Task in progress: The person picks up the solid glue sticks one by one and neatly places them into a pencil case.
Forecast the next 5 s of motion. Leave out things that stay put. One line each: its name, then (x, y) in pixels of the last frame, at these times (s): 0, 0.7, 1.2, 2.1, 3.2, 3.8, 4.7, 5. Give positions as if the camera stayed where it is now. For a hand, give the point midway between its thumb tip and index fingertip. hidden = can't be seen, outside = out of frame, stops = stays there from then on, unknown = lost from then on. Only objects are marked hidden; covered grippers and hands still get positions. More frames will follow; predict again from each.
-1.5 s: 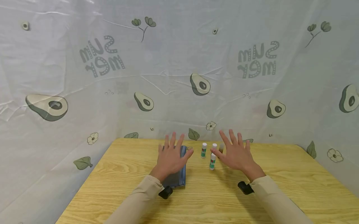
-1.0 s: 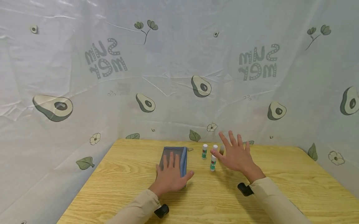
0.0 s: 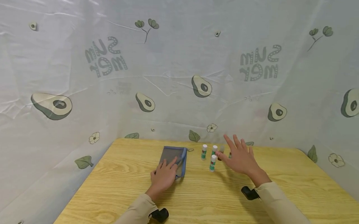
green glue stick with white cap: (231, 154) (231, 154) (231, 154) (231, 154) (231, 154) (232, 154) (233, 141) (232, 137)
right hand: (224, 144) (232, 141) (238, 146) (234, 154) (234, 154) (235, 153) (236, 140) (234, 136)

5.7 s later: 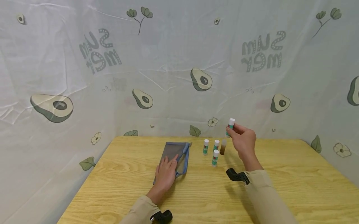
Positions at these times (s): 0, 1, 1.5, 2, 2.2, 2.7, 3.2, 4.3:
green glue stick with white cap: (230, 128) (230, 125) (225, 124) (215, 122) (210, 123) (199, 125) (192, 125) (187, 136)
right hand: (233, 125) (233, 122) (228, 122) (217, 122) (213, 122) (201, 124) (193, 125) (189, 135)

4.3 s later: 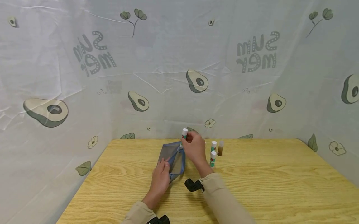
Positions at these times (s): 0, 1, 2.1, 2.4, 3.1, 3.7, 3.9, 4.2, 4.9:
green glue stick with white cap: (183, 138) (182, 148) (182, 153) (182, 154) (175, 162) stops
right hand: (186, 136) (184, 146) (184, 153) (184, 154) (182, 158) (183, 155) (184, 152) (185, 143) (189, 130)

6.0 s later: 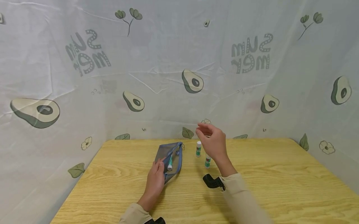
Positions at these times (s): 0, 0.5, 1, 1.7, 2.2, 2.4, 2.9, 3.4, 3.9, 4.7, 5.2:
green glue stick with white cap: (208, 161) (208, 161) (208, 161) (208, 161) (208, 161) (208, 161) (208, 159) (208, 159) (208, 157) (206, 155) (201, 152)
right hand: (200, 127) (213, 127) (218, 128) (217, 136) (212, 145) (211, 148) (210, 155) (210, 156) (210, 155) (208, 150) (204, 148)

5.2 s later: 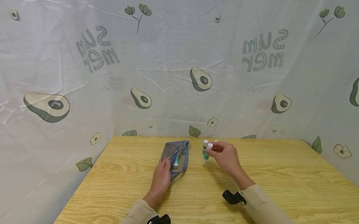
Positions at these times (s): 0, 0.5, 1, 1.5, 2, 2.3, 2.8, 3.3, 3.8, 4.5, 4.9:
green glue stick with white cap: (208, 152) (201, 149) (193, 148) (187, 149) (185, 153) (183, 155) (182, 156) (181, 157) (180, 157) (177, 161) (177, 161)
right hand: (211, 147) (203, 145) (195, 144) (190, 146) (189, 150) (188, 152) (188, 152) (185, 153) (187, 151) (189, 150) (187, 148)

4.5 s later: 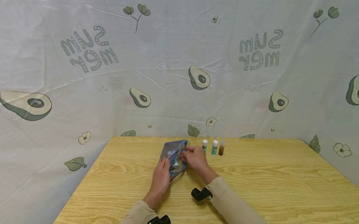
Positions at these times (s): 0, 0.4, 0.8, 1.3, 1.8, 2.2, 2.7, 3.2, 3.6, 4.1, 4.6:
right hand: (187, 149) (186, 148) (188, 143) (192, 139) (193, 135) (197, 134) (210, 127) (225, 124) (229, 123) (230, 125) (227, 133)

